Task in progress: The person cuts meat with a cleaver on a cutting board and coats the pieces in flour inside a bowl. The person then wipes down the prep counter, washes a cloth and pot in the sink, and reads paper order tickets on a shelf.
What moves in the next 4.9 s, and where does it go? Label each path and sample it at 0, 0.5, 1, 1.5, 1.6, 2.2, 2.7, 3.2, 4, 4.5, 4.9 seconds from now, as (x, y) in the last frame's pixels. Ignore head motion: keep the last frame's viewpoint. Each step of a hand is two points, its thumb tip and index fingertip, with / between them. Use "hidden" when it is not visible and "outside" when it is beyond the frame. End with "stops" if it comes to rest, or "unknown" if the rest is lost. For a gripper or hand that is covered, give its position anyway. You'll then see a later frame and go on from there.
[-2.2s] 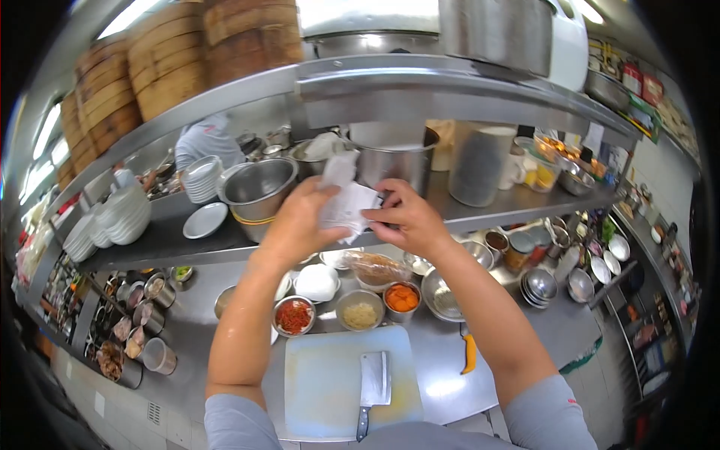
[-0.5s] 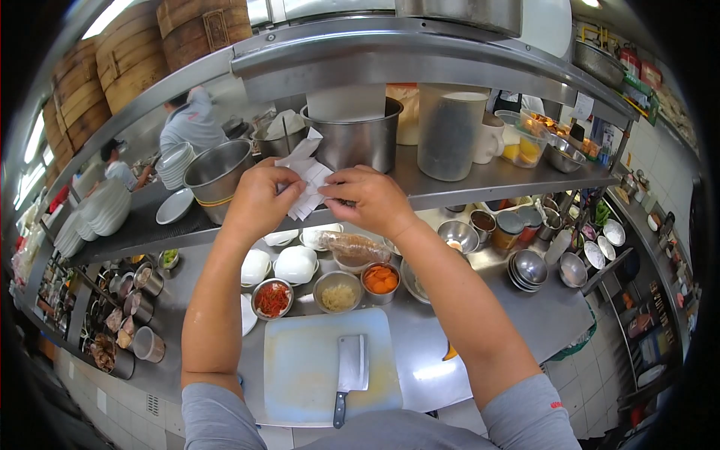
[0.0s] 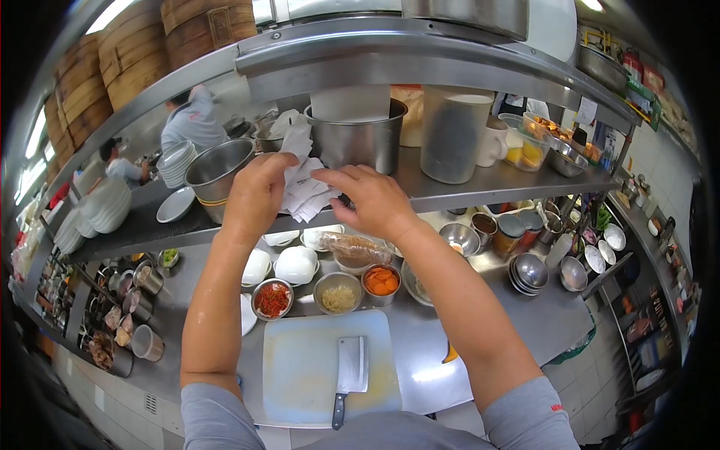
left hand: (281, 170)/(293, 160) (284, 182)/(290, 166) (305, 204)/(295, 177) (285, 183)/(285, 171) (281, 177)/(286, 167) (285, 214)/(287, 183) (280, 208)/(284, 185) (274, 191)/(277, 183) (282, 207)/(283, 194) (275, 188)/(274, 184) (274, 174)/(272, 173)
right hand: (336, 200)/(322, 185) (339, 204)/(318, 194) (337, 200)/(320, 181) (338, 202)/(322, 195) (338, 202)/(323, 195) (339, 202)/(323, 195) (337, 202)/(323, 192) (334, 200)/(321, 171) (336, 205)/(316, 194) (334, 198)/(320, 169) (334, 198)/(310, 170)

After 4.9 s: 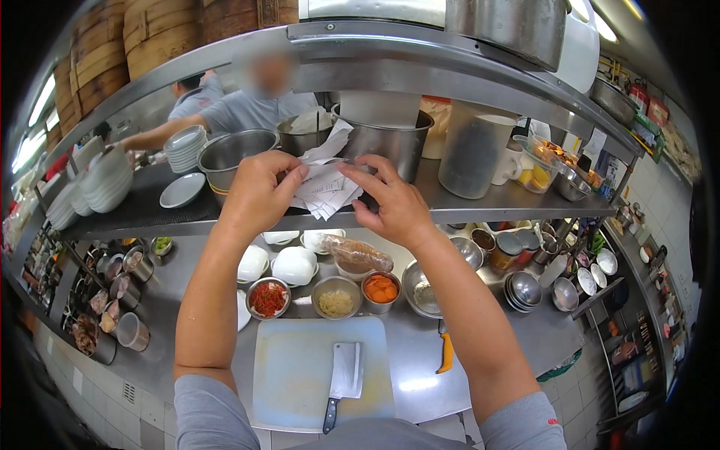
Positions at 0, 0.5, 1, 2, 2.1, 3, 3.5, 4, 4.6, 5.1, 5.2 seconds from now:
left hand: (302, 170)/(299, 169) (296, 169)/(302, 162) (301, 188)/(300, 173) (306, 187)/(302, 175) (307, 191)/(303, 180) (308, 180)/(310, 175) (297, 186)/(310, 172) (297, 214)/(306, 185) (293, 170)/(295, 162) (303, 202)/(304, 182) (303, 201)/(302, 184)
right hand: (359, 201)/(340, 170) (359, 207)/(334, 190) (360, 209)/(337, 194) (360, 210)/(338, 195) (360, 210)/(339, 195) (363, 204)/(345, 189) (362, 206)/(341, 195) (361, 207)/(344, 198) (361, 207)/(344, 199) (362, 201)/(350, 191) (362, 201)/(351, 192)

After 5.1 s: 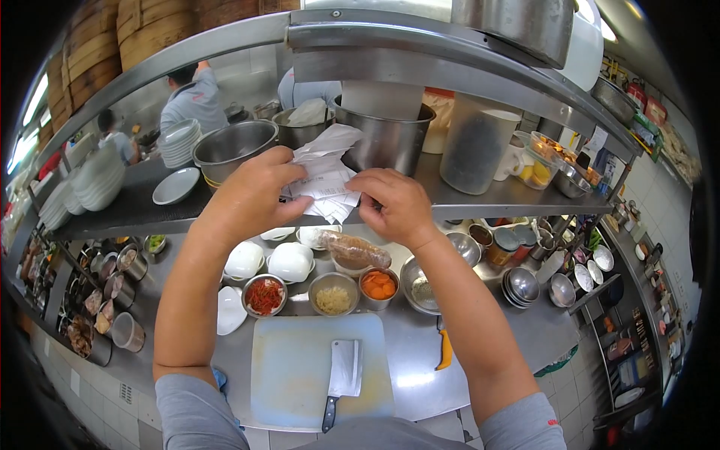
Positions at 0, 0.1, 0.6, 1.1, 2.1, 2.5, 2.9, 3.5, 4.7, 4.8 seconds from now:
left hand: (304, 197)/(304, 176) (303, 196)/(302, 178) (295, 172)/(301, 163) (312, 197)/(312, 168) (297, 187)/(305, 175) (285, 190)/(300, 172) (292, 176)/(304, 161) (312, 191)/(326, 163) (304, 158)/(318, 145) (307, 157)/(318, 143)
right hand: (364, 196)/(352, 186) (364, 196)/(353, 187) (363, 200)/(355, 194) (363, 201)/(355, 193) (367, 202)/(348, 189) (364, 207)/(339, 199) (366, 207)/(337, 203) (365, 206)/(331, 204) stops

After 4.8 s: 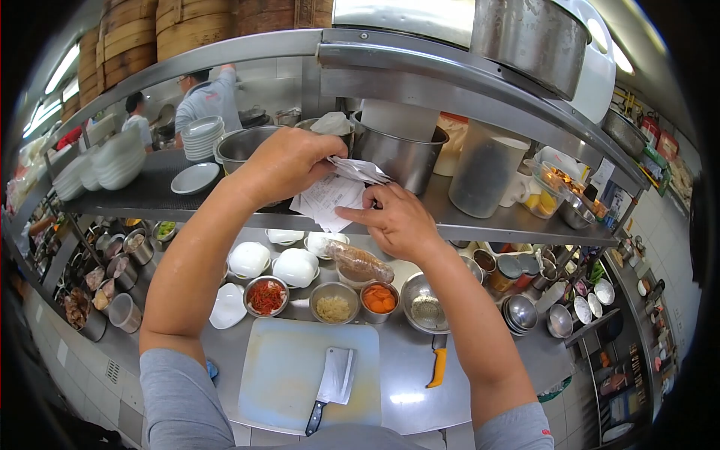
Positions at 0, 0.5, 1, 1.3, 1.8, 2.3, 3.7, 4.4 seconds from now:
left hand: (325, 166)/(337, 155) (325, 172)/(345, 155) (324, 213)/(330, 183) (324, 212)/(329, 183) (321, 193)/(326, 182) (320, 188)/(323, 180) (325, 168)/(331, 165) (325, 161)/(342, 148)
right hand: (372, 217)/(341, 211) (372, 217)/(342, 210) (372, 217)/(346, 207) (373, 215)/(357, 199) (374, 215)/(353, 198) (373, 226)/(352, 219) stops

